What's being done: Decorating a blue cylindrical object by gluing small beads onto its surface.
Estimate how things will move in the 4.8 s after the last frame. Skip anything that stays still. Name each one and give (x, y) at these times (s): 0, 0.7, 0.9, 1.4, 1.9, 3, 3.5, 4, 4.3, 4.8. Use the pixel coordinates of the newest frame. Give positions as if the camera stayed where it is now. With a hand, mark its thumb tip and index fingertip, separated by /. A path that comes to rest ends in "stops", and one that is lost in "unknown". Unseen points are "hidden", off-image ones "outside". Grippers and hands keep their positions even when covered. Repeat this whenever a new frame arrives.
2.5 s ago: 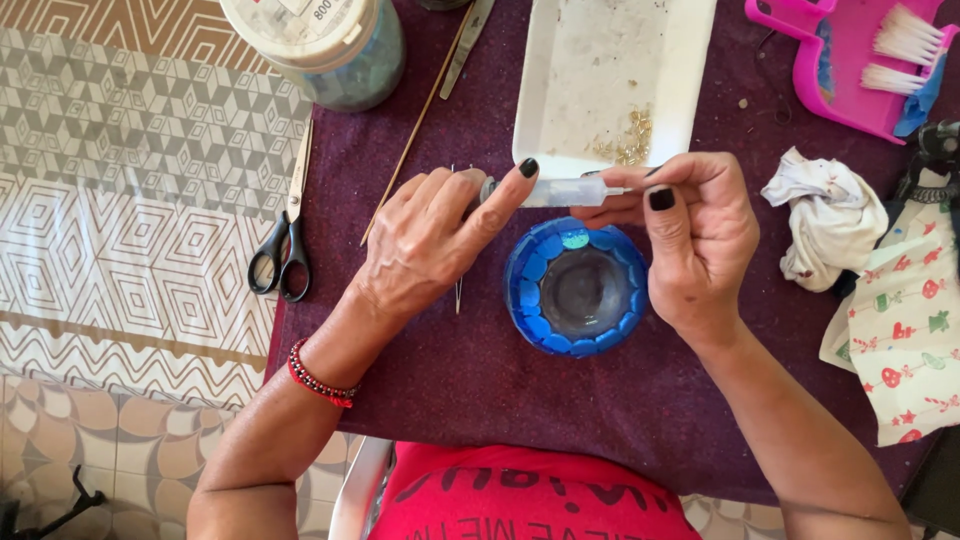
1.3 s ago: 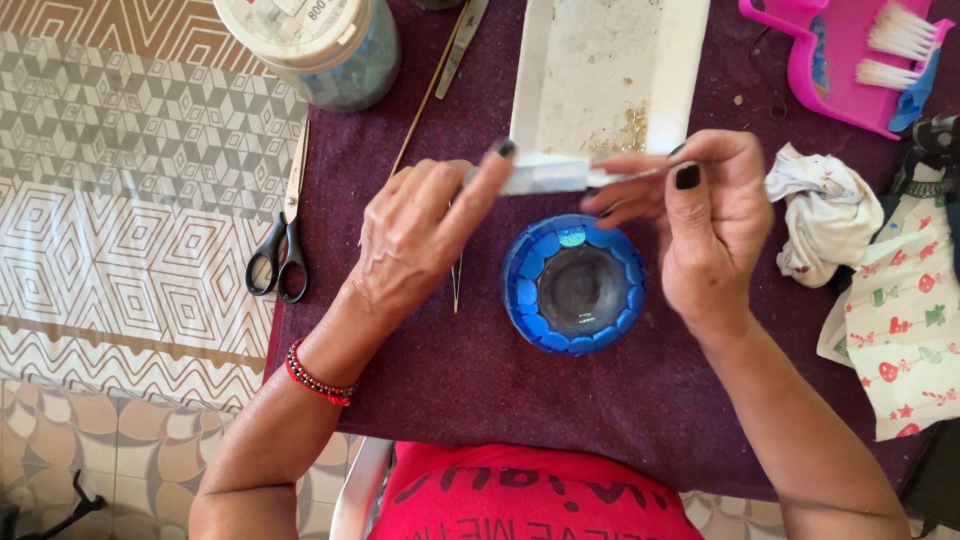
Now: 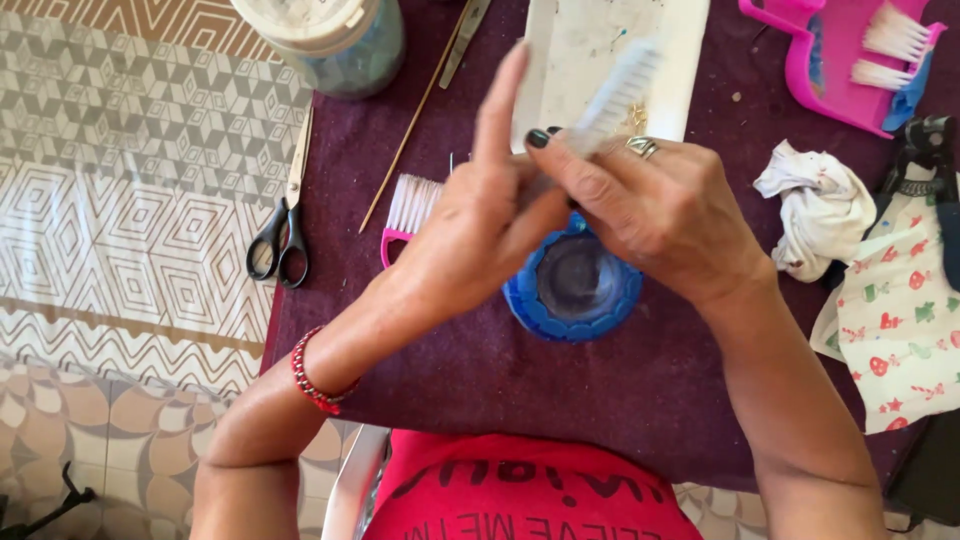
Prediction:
clear plastic syringe: (588, 132) (675, 265) (676, 272) (685, 329) (674, 309) (831, 257) (658, 215) (671, 218) (685, 205) (684, 215)
blue mosaic bowl: (573, 278) (577, 266) (575, 269) (567, 261) (565, 265) (573, 262) stops
left hand: (558, 194)/(510, 49) (561, 340)/(526, 215) (566, 359)/(518, 205) (526, 275)/(521, 233) (551, 318)/(532, 245) (568, 322)/(557, 219) (568, 313)/(538, 230) stops
right hand: (578, 170)/(545, 147) (585, 339)/(677, 231) (572, 333)/(672, 251) (555, 332)/(669, 328) (561, 313)/(668, 316) (876, 281)/(849, 274) (788, 153)/(815, 201) (782, 152)/(822, 202) (794, 129)/(830, 161) (796, 152)/(825, 175)

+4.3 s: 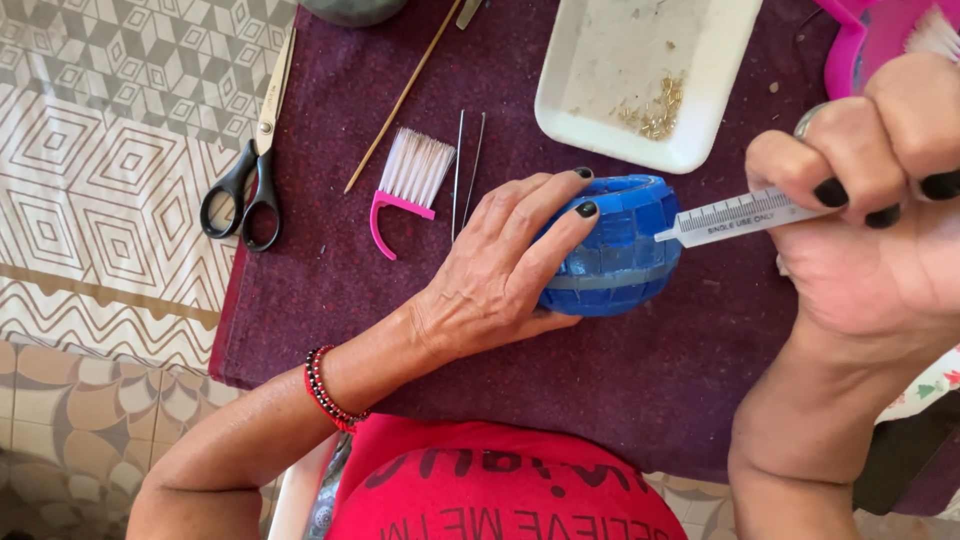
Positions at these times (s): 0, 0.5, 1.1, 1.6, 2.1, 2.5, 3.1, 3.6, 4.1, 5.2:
clear plastic syringe: (773, 208) (774, 220) (759, 217) (751, 221) (750, 225) (750, 226) (749, 225) (755, 222) (754, 225) (740, 244)
right hand: (958, 137)/outside (954, 165)/outside (952, 128)/(953, 164) (945, 131)/(941, 181) (947, 139)/(939, 208) (937, 159)/(936, 226) (935, 145)/(939, 216) (925, 160)/(941, 195) (937, 128)/(936, 186) (887, 206)/(915, 248)

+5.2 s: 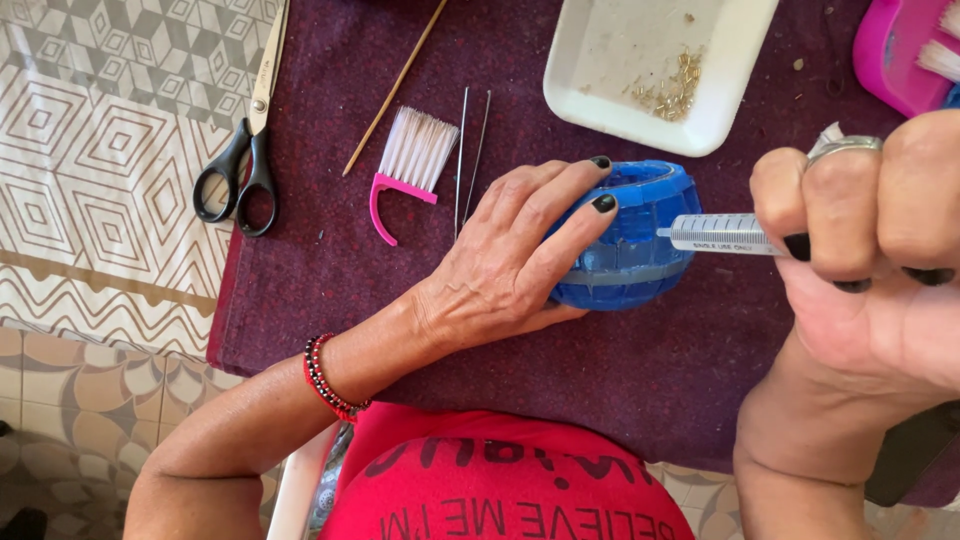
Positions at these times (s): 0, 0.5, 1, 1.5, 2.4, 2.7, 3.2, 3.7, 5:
clear plastic syringe: (762, 234) (763, 235) (811, 205) (864, 171) (700, 218) (714, 238) stops
left hand: (606, 292)/(605, 211) (605, 290)/(603, 212) (600, 303)/(604, 220) (576, 303)/(612, 208) (589, 299)/(619, 212) (584, 299)/(619, 215) (580, 300)/(616, 211) (588, 302)/(613, 209) (584, 294)/(613, 207)
right hand: (934, 195)/(957, 241) (919, 209)/(956, 250) unknown

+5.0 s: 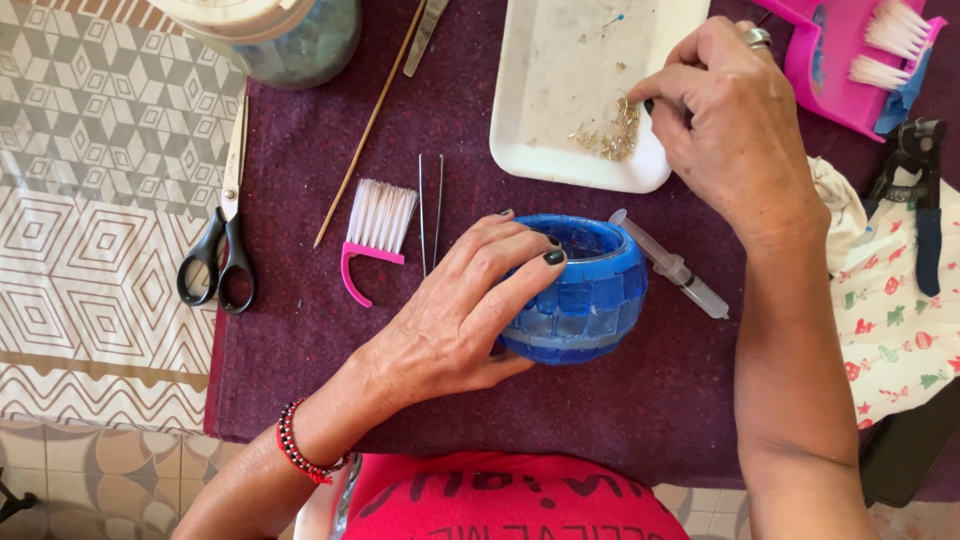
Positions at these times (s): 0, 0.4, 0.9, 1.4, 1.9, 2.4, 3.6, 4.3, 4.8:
right hand: (660, 95)/(633, 88) (658, 93)/(655, 81) (648, 92)/(639, 86) (655, 83)/(652, 82) (631, 282)/(629, 266) (609, 312)/(599, 297) (612, 295)/(594, 300) (613, 312)/(604, 312) (609, 312)/(595, 309)

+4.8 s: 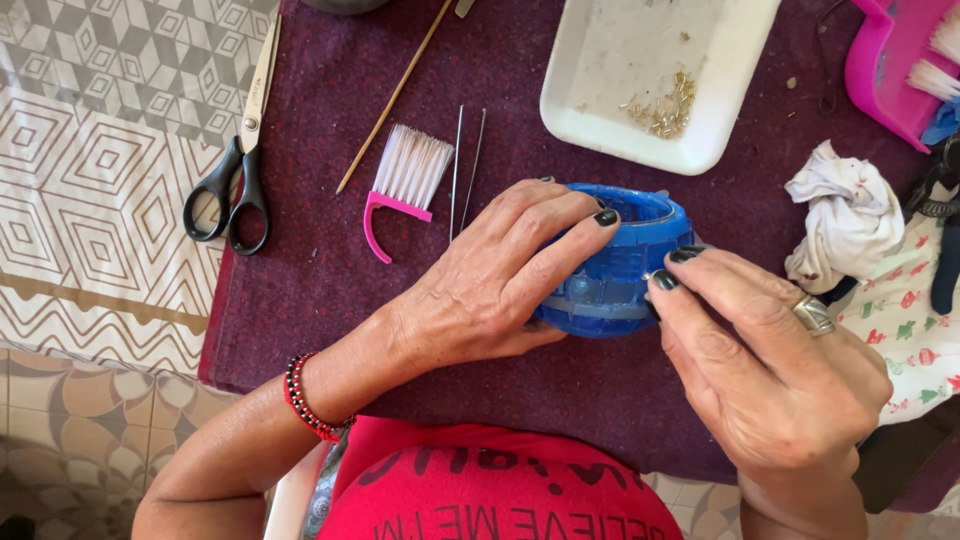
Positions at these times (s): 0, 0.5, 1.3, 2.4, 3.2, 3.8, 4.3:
right hand: (666, 284)/(651, 280) (662, 287)/(650, 279) (672, 294)/(660, 278) (671, 279)/(659, 274) (806, 55)/(787, 57) (756, 30)/(749, 27) (740, 40)/(731, 37)

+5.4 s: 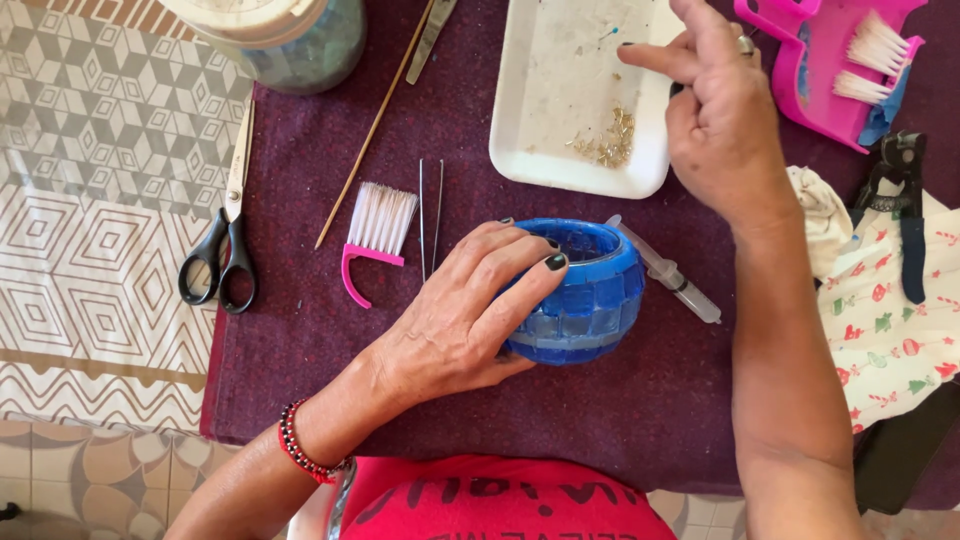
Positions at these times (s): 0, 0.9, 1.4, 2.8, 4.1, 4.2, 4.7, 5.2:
right hand: (685, 93)/outside (665, 70)/outside (632, 69)/(646, 73) (607, 103)/(608, 107) (671, 261)/(650, 259) (656, 268)/(643, 263) (610, 306)/(595, 295) (615, 317)/(598, 303)

